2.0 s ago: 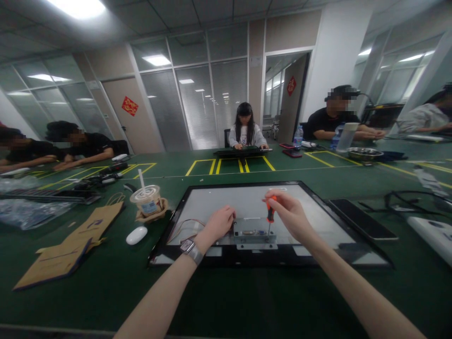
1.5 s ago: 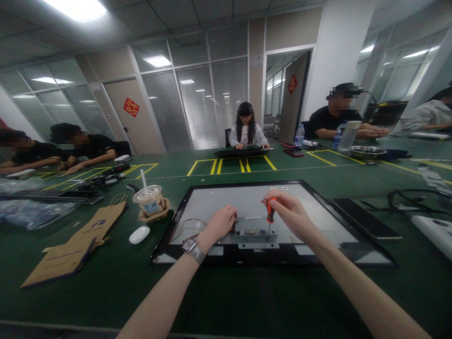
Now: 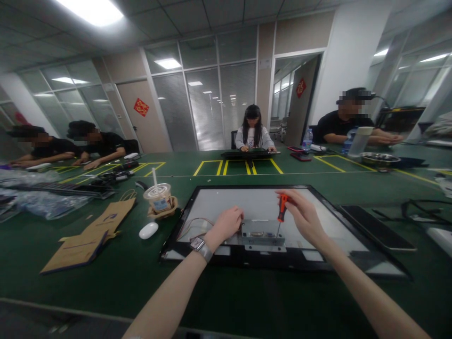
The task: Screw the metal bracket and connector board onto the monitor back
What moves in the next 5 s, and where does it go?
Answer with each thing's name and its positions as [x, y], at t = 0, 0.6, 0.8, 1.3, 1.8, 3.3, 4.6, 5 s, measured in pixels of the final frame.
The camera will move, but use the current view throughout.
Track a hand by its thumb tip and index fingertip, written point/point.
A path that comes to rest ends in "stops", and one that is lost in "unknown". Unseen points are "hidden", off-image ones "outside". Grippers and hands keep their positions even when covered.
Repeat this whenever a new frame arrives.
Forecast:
right hand: [286, 202]/[275, 195] [286, 203]/[277, 196] [283, 203]/[277, 195] [286, 202]/[275, 198] [288, 202]/[277, 201] [291, 204]/[290, 203] [289, 199]/[281, 201] [293, 197]/[290, 204]

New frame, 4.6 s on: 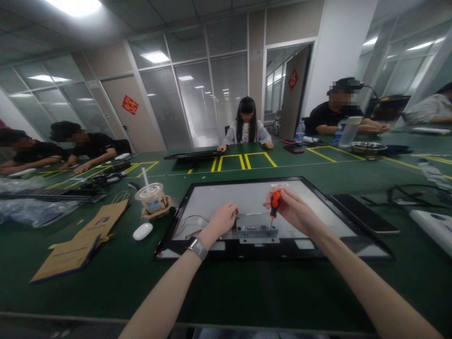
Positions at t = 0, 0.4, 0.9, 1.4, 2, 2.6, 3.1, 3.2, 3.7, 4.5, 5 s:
right hand: [280, 192]/[272, 194] [283, 190]/[281, 196] [279, 196]/[279, 196] [281, 194]/[276, 195] [276, 196]/[274, 194] [275, 200]/[273, 196] [278, 195]/[272, 194] [278, 196]/[273, 196] [280, 191]/[276, 192] stops

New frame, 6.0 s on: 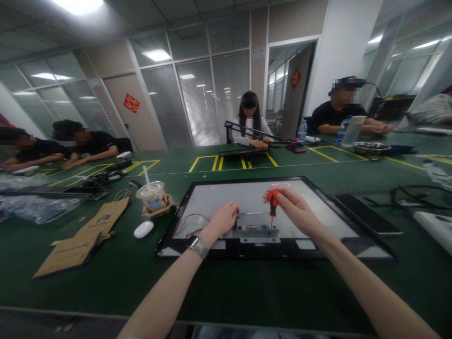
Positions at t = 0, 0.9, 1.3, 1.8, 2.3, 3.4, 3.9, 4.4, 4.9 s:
orange and black screwdriver: [273, 209] [273, 210] [274, 208] [273, 207] [273, 207] [264, 212] stops
right hand: [276, 195]/[268, 193] [272, 198]/[268, 195] [271, 198]/[268, 193] [274, 195]/[268, 189] [276, 196]/[269, 189] [267, 206]/[266, 189] [265, 208]/[264, 193] stops

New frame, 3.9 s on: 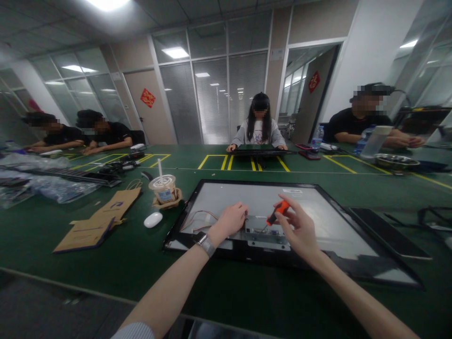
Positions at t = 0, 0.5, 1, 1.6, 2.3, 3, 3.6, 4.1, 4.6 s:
orange and black screwdriver: [274, 217] [275, 217] [273, 216] [257, 218] [263, 215] [261, 213] stops
right hand: [277, 213]/[277, 197] [279, 213]/[278, 196] [277, 214]/[277, 198] [257, 208]/[246, 207] [260, 208]/[265, 209] [258, 202]/[256, 203] [261, 202]/[253, 201] [262, 200]/[255, 199] [262, 199]/[254, 198]

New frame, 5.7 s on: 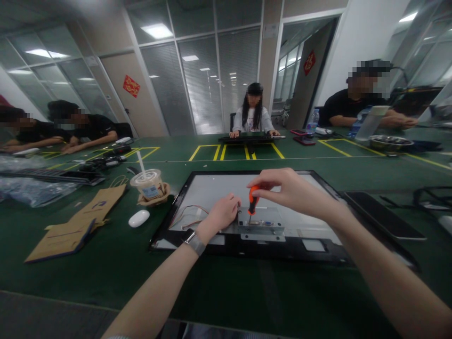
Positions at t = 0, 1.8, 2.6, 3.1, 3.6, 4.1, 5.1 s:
left hand: [235, 206]/[239, 206] [224, 196]/[239, 201] [243, 225]/[255, 215] [228, 203]/[229, 193] [228, 203]/[230, 196] [229, 202]/[230, 194] [230, 202]/[229, 192]
right hand: [253, 193]/[248, 194] [259, 199]/[251, 196] [262, 197]/[252, 190] [263, 195]/[252, 189] [264, 195]/[251, 188] [262, 194]/[249, 186] [259, 194]/[246, 197]

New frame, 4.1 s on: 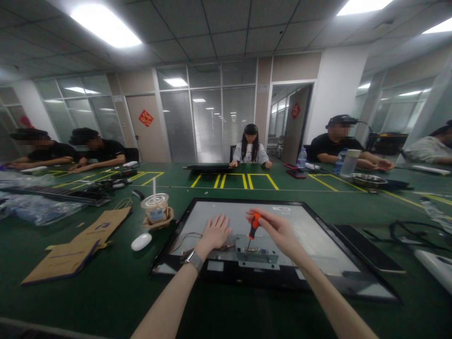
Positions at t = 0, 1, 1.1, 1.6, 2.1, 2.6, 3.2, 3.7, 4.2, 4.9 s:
right hand: [257, 219]/[247, 212] [255, 219]/[245, 221] [254, 221]/[248, 225] [255, 222]/[250, 226] [253, 223]/[245, 221] [255, 220]/[247, 213] [257, 218]/[249, 213] [255, 219]/[247, 212] [257, 217]/[249, 215] [253, 222]/[249, 219]

